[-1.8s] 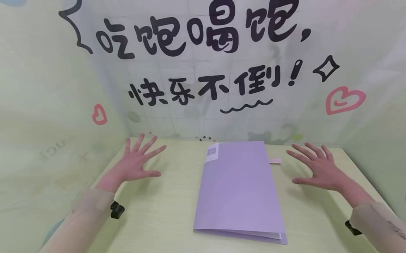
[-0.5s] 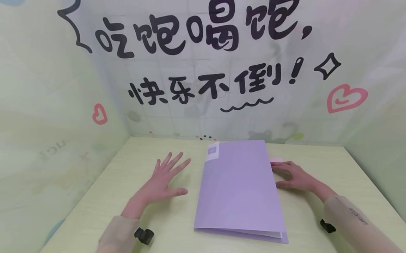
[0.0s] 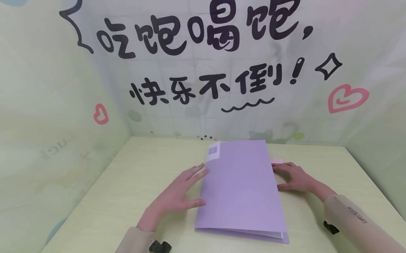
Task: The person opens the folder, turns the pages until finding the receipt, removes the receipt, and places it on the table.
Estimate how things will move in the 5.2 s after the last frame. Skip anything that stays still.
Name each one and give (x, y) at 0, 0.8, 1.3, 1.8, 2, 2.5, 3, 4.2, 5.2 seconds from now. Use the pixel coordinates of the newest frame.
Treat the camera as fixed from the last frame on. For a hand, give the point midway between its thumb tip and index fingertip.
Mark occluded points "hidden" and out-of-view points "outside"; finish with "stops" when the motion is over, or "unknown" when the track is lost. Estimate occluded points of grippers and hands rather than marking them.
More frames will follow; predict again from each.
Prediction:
purple folder: (240, 186) (240, 186) (240, 186) (239, 185) (238, 184) (234, 184) (227, 186) (210, 186) (205, 187)
left hand: (202, 186) (225, 211) (228, 218) (221, 214) (218, 214) (210, 209) (194, 204) (140, 183) (117, 195)

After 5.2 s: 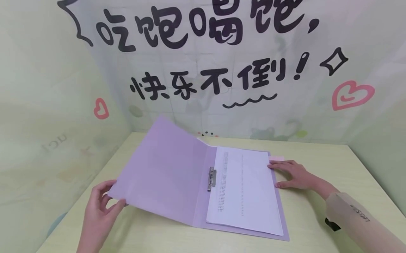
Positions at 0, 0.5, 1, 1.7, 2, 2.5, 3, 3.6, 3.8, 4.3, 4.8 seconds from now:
left hand: (117, 191) (115, 200) (119, 205) (126, 204) (130, 204) (130, 204) (131, 205) (133, 201) stops
right hand: (266, 175) (265, 174) (265, 174) (265, 173) (265, 173) (265, 163) (258, 155) stops

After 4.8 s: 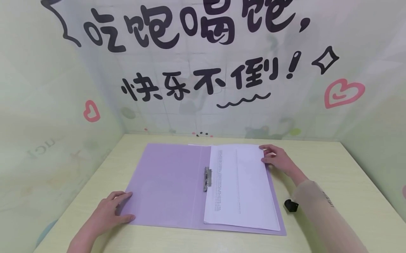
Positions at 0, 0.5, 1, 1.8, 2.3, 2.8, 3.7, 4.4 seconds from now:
white printed sheet: (239, 185) (239, 185) (239, 185) (228, 173) (209, 169) (192, 174) (181, 184) (182, 184)
right hand: (254, 154) (255, 149) (251, 139) (227, 123) (198, 123) (181, 133) (169, 155) (171, 163)

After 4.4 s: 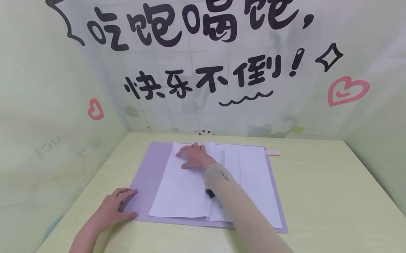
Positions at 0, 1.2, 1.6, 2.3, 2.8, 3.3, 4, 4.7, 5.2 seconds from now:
left hand: (132, 203) (151, 198) (156, 204) stops

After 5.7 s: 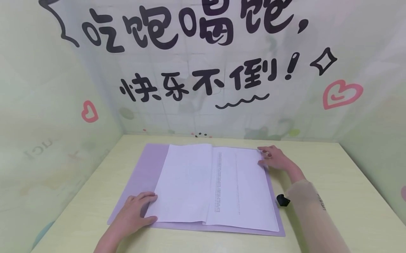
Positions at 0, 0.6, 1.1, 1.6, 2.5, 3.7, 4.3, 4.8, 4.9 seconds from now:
white printed sheet: (240, 187) (240, 187) (240, 187) (240, 186) (240, 185) (241, 178) (233, 175) (224, 175) (220, 175)
right hand: (252, 154) (253, 157) (252, 158) (252, 157) (254, 153) (247, 135) (235, 127) (216, 122) (211, 121)

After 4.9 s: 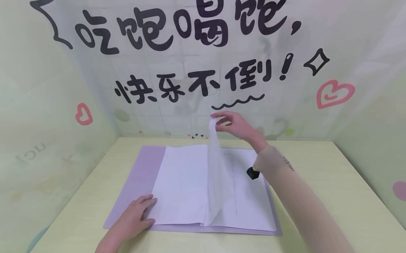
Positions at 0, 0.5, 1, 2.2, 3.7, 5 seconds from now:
white printed sheet: (217, 176) (201, 175) (186, 181) (177, 186) stops
right hand: (208, 122) (188, 125) (172, 132) (165, 156) (163, 165) (163, 165)

